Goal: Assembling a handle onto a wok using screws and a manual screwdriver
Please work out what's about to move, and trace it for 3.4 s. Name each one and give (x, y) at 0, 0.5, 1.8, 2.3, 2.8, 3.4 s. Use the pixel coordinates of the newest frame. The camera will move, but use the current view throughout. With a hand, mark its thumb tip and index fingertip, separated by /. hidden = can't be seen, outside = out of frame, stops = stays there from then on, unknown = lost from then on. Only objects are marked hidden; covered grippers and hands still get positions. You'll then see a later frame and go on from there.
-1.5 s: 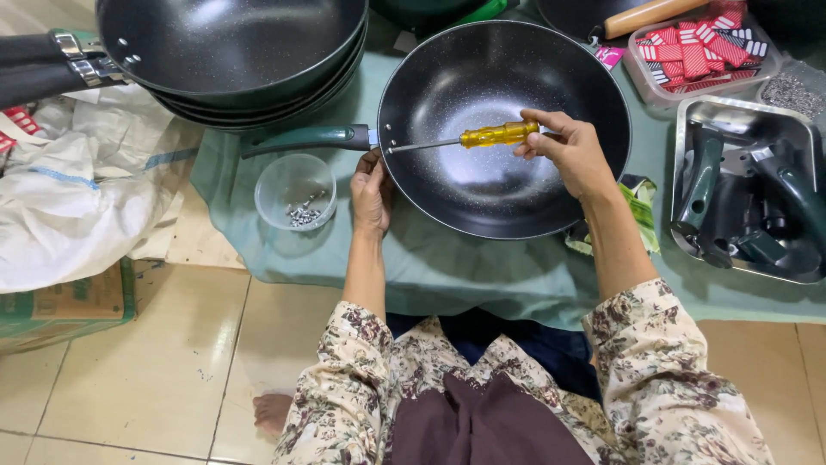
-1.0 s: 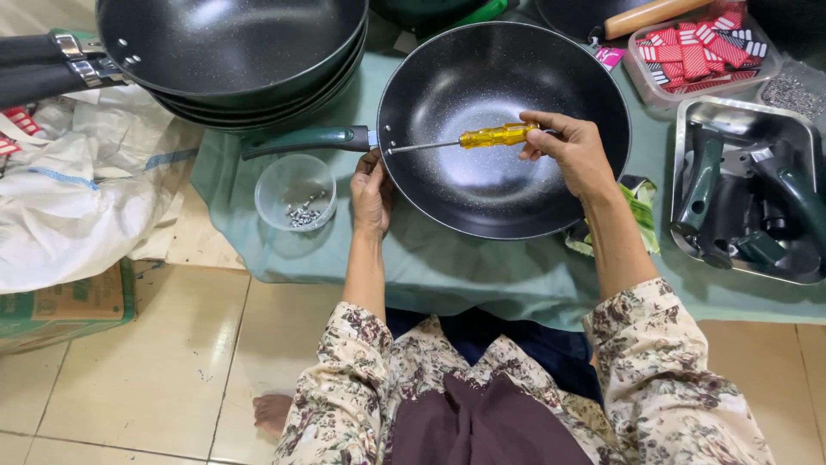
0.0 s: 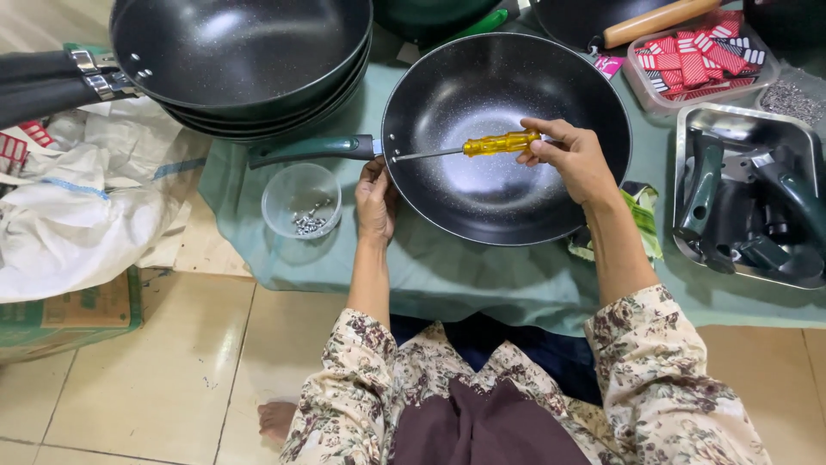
yellow-handled screwdriver: (476, 147) (475, 148) (651, 185) (676, 243) (658, 222) (661, 226)
left hand: (387, 164)/(385, 159) (389, 164)/(386, 158) (627, 229)/(643, 204) (641, 277)/(650, 253) (637, 272)/(652, 249) (515, 248)/(511, 255)
right hand: (530, 143)/(525, 120) (531, 136)/(521, 126) (694, 234)/(714, 220) (672, 284)/(694, 278) (650, 266)/(653, 258) (541, 232)/(544, 238)

